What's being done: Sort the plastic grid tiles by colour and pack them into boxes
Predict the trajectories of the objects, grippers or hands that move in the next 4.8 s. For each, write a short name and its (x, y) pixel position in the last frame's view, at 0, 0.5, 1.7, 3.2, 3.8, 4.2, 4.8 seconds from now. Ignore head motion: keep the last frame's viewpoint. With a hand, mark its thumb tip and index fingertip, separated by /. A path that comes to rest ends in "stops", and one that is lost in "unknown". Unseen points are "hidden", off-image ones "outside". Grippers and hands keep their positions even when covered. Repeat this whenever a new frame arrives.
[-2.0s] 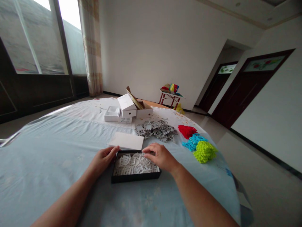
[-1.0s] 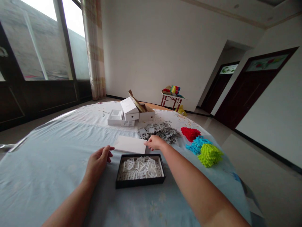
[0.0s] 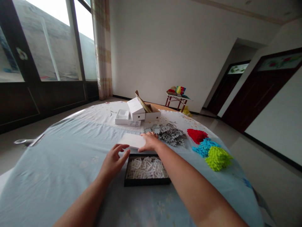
flat white lid: (134, 141) (157, 137) (150, 165) stops
left hand: (130, 150)/(131, 147) (147, 168)/(144, 170) (130, 148)/(132, 153) (135, 156)/(138, 153) stops
right hand: (139, 153)/(141, 136) (161, 152)/(164, 135) (163, 184)/(155, 156) (160, 186)/(153, 156) (159, 186)/(153, 156) (166, 156)/(160, 149) (163, 162)/(158, 153)

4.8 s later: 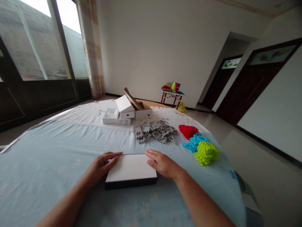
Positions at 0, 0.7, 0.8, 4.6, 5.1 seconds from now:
flat white lid: (132, 167) (131, 167) (131, 167) (197, 122) (197, 122)
black box of white tiles: (131, 179) (131, 178) (130, 179) (195, 126) (195, 126)
right hand: (148, 162)/(144, 153) (147, 163)/(144, 155) (147, 163)/(144, 155) (174, 131)/(170, 128) (161, 146)/(157, 147)

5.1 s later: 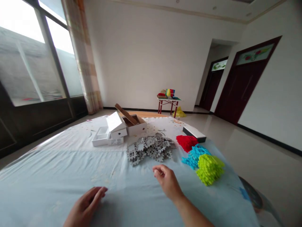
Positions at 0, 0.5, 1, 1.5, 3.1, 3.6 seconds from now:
white phone box base: (118, 132) (118, 132) (118, 126) (117, 154) (137, 211) (137, 209)
white phone box lid: (116, 122) (116, 122) (115, 120) (113, 140) (90, 177) (79, 193)
left hand: (106, 192)/(108, 193) (118, 135)/(104, 132) (126, 128)/(105, 127) (111, 159)/(99, 145) outside/(120, 187) (121, 226)/(120, 187)
right hand: (156, 170)/(152, 170) (155, 172)/(152, 173) (155, 172)/(152, 173) (156, 170)/(154, 170) (106, 175)/(122, 139) (108, 191)/(113, 159)

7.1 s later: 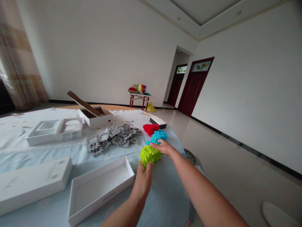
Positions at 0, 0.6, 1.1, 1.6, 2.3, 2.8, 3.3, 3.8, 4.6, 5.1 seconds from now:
stack of lime green tiles: hidden hidden hidden hidden (146, 163) (146, 164) (145, 165) (141, 166) (102, 174) (89, 195)
pile of lime green tiles: (150, 155) (150, 157) (148, 157) (142, 160) (124, 160) stops
left hand: (150, 161)/(148, 156) (68, 170)/(71, 158) (50, 180)/(55, 168) (46, 182)/(52, 171) (50, 184)/(57, 175) (52, 185)/(58, 176) (52, 185)/(59, 177) (51, 185)/(59, 177) (58, 186)/(67, 178) (70, 188)/(80, 180)

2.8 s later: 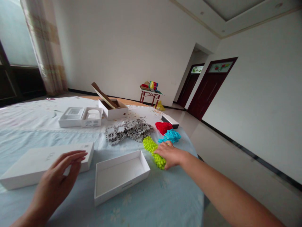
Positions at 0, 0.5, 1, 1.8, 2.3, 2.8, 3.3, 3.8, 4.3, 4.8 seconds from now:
stack of lime green tiles: (160, 160) (159, 161) (155, 161) (123, 162) (110, 178) (110, 182) (113, 180) (110, 183) (110, 180) (109, 178)
left hand: (82, 164)/(86, 157) (82, 163)/(86, 158) (81, 164)/(87, 158) (87, 166)/(93, 160) (96, 169)/(103, 164) (95, 169)/(102, 166) (93, 215)/(102, 160) (96, 204)/(101, 157) (97, 199)/(101, 156) (97, 193)/(99, 157)
right hand: (165, 169)/(154, 154) (165, 170)/(153, 158) (157, 173)/(149, 156) (128, 174)/(116, 152) (116, 190)/(103, 171) (113, 177)/(110, 160) (116, 175)/(119, 164) (107, 181)/(113, 176) (114, 177)/(118, 167) (130, 159)/(131, 150)

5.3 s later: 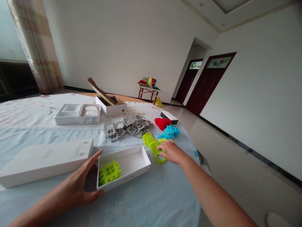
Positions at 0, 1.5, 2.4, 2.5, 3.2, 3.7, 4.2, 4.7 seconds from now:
small bunch of lime green tiles: hidden hidden hidden hidden (152, 150) (153, 154) (158, 163) (159, 166)
pile of lime green tiles: (159, 148) (154, 144) (154, 145) (154, 146) (163, 146) stops
right hand: (161, 154)/(157, 151) (155, 144)/(151, 142) (156, 151)/(148, 137) (156, 151)/(149, 138) (154, 153)/(152, 146) (156, 160)/(147, 152) (159, 174)/(154, 157) (160, 178)/(156, 163)

